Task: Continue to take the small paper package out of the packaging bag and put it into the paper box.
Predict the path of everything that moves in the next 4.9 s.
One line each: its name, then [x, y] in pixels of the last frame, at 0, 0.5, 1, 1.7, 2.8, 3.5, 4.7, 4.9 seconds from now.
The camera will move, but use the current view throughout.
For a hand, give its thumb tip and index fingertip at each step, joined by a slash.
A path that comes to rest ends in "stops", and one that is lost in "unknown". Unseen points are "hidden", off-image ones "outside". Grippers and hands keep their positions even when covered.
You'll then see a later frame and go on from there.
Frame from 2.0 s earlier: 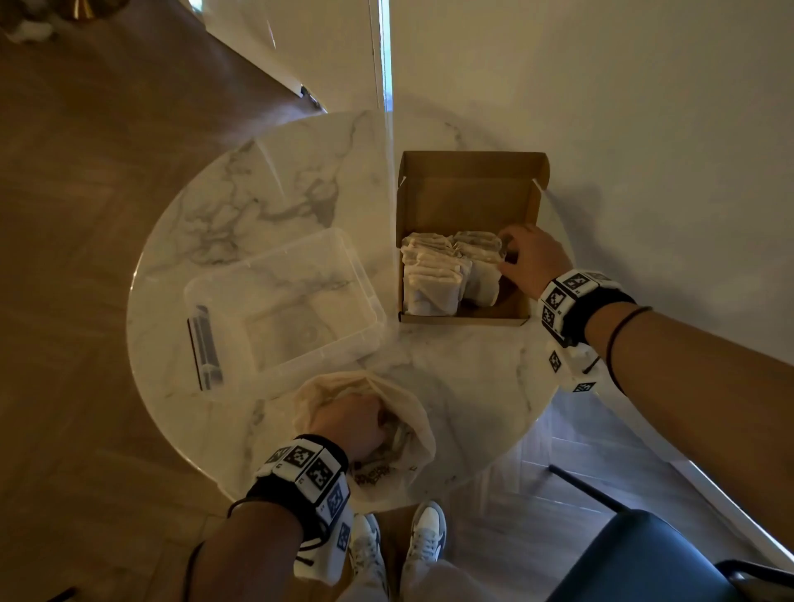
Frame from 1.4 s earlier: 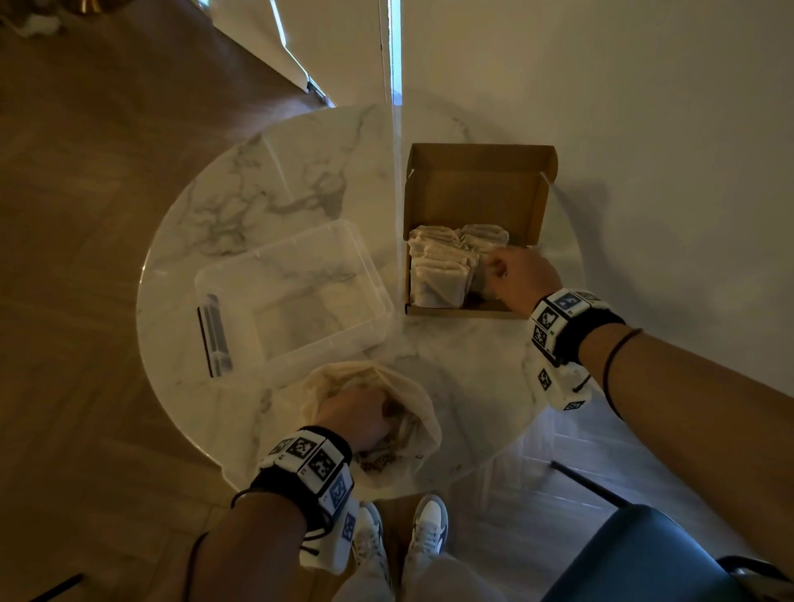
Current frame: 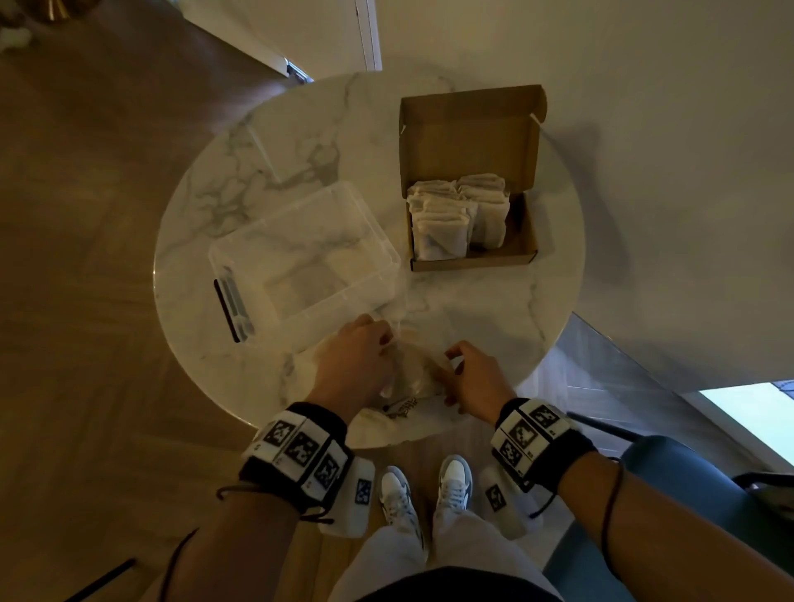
translucent plastic packaging bag: [395, 397] [395, 400] [379, 381] [385, 375] [376, 371] [371, 375] [366, 371] [364, 392]
stack of small paper packages: hidden [448, 329] [432, 347] [427, 369] [418, 375] [420, 362] [425, 354] [429, 350]
left hand: [392, 339]/[386, 353] [434, 323]/[440, 329] [350, 356]/[322, 348] [363, 375]/[350, 362] [385, 371]/[374, 365] [368, 352]/[365, 366] [377, 370]/[378, 366] [376, 327]/[374, 330]
right hand: [431, 364]/[441, 359] [419, 347]/[418, 342] [431, 340]/[435, 352] [425, 363]/[434, 378] [417, 369]/[425, 381] [422, 357]/[437, 381] [426, 343]/[425, 356] [422, 333]/[422, 349]

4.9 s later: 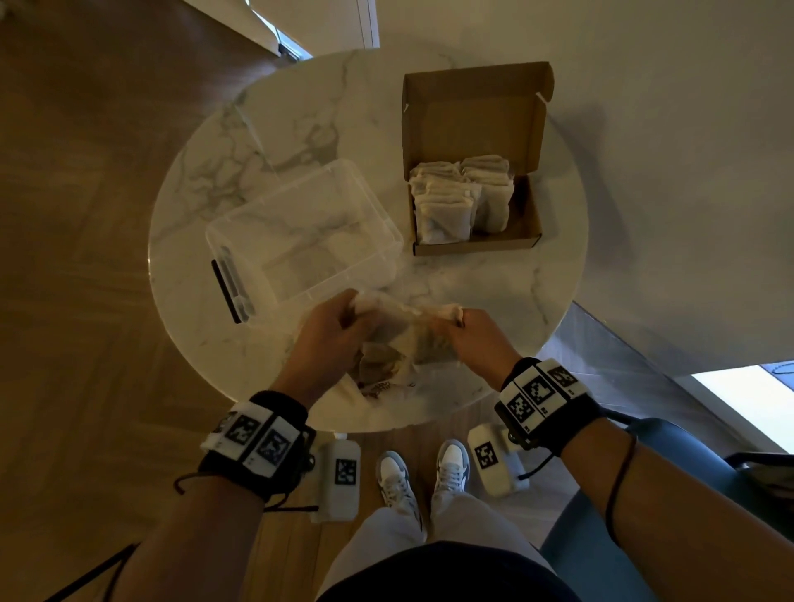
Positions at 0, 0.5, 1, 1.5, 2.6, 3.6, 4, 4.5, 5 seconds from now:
stack of small paper packages: [434, 334] [424, 348] [412, 360] [432, 352] [443, 348] [442, 356] [431, 359] [437, 342] [413, 361]
small white paper package: [382, 313] [398, 302] [405, 300] hidden hidden hidden hidden hidden hidden
small white paper package: hidden hidden hidden hidden [371, 352] [413, 327] [425, 357] hidden hidden
left hand: [382, 310]/[380, 314] [403, 287]/[378, 319] [415, 290]/[401, 301] [434, 369]/[441, 363] [363, 332]/[355, 348] [394, 299]/[394, 310] [430, 325]/[431, 327] [351, 322]/[355, 332] [364, 349]/[344, 340]
right hand: [427, 316]/[426, 333] [429, 310]/[417, 326] [418, 319]/[405, 334] [414, 321]/[399, 333] [444, 320]/[433, 321] [431, 322]/[423, 330] [452, 298]/[402, 319] [428, 326]/[419, 332] [402, 353]/[399, 359]

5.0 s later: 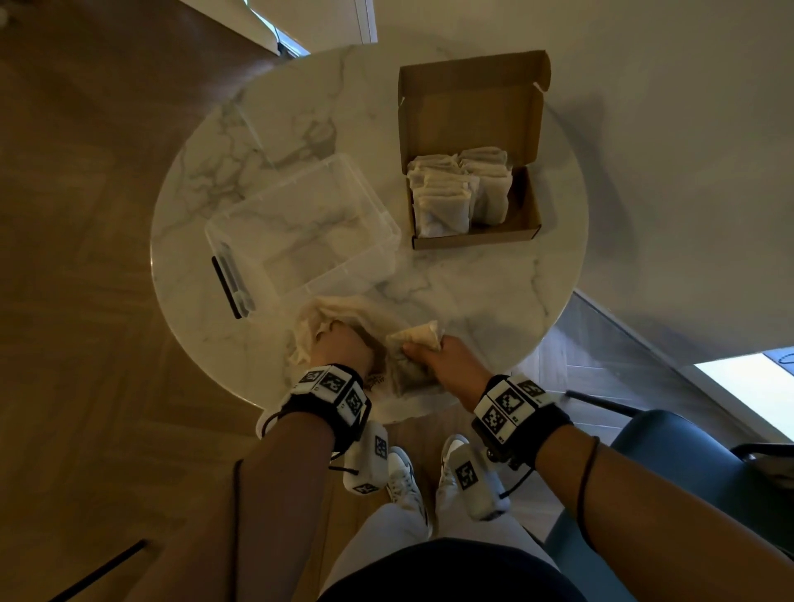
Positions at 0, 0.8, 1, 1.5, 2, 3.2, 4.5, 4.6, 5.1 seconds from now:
translucent plastic packaging bag: [356, 341] [356, 341] [356, 341] [356, 341] [356, 341] [356, 341] [368, 339] [371, 335] [373, 330]
stack of small paper packages: [413, 354] [413, 352] [418, 339] [423, 347] [415, 349] [431, 325] [470, 243] [490, 216] [493, 208]
small white paper package: hidden [363, 339] [385, 335] [391, 343] [379, 307] hidden hidden hidden hidden
left hand: [364, 342]/[345, 334] [349, 334]/[351, 343] [383, 315]/[384, 335] [393, 313]/[397, 330] [361, 276]/[376, 284] [437, 347]/[442, 344] [384, 334]/[372, 339] [388, 337]/[376, 341] [386, 335]/[380, 342]
right hand: [402, 345]/[399, 351] [405, 339]/[400, 350] [400, 335]/[390, 346] [404, 328]/[392, 337] [422, 299]/[405, 322] [451, 288]/[411, 314] [463, 232]/[465, 213] [483, 206]/[489, 185] [478, 212]/[478, 188]

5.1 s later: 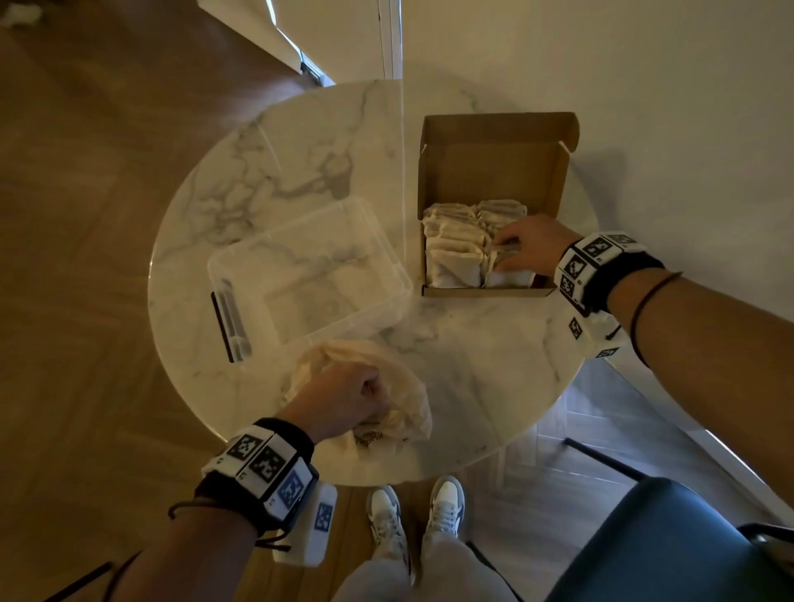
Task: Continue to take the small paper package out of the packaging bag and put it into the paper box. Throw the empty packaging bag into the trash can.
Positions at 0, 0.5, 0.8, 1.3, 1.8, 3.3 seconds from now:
translucent plastic packaging bag: [375, 393] [373, 395] [361, 400] [352, 391] [401, 414] hidden
left hand: [388, 395]/[381, 401] [351, 371]/[346, 384] [307, 377]/[273, 411] [310, 389]/[327, 394] [366, 425]/[371, 402] unknown
right hand: [494, 267]/[495, 241] [489, 263]/[491, 232] [419, 385]/[437, 361] [422, 362]/[421, 378] [450, 367]/[435, 365] unknown

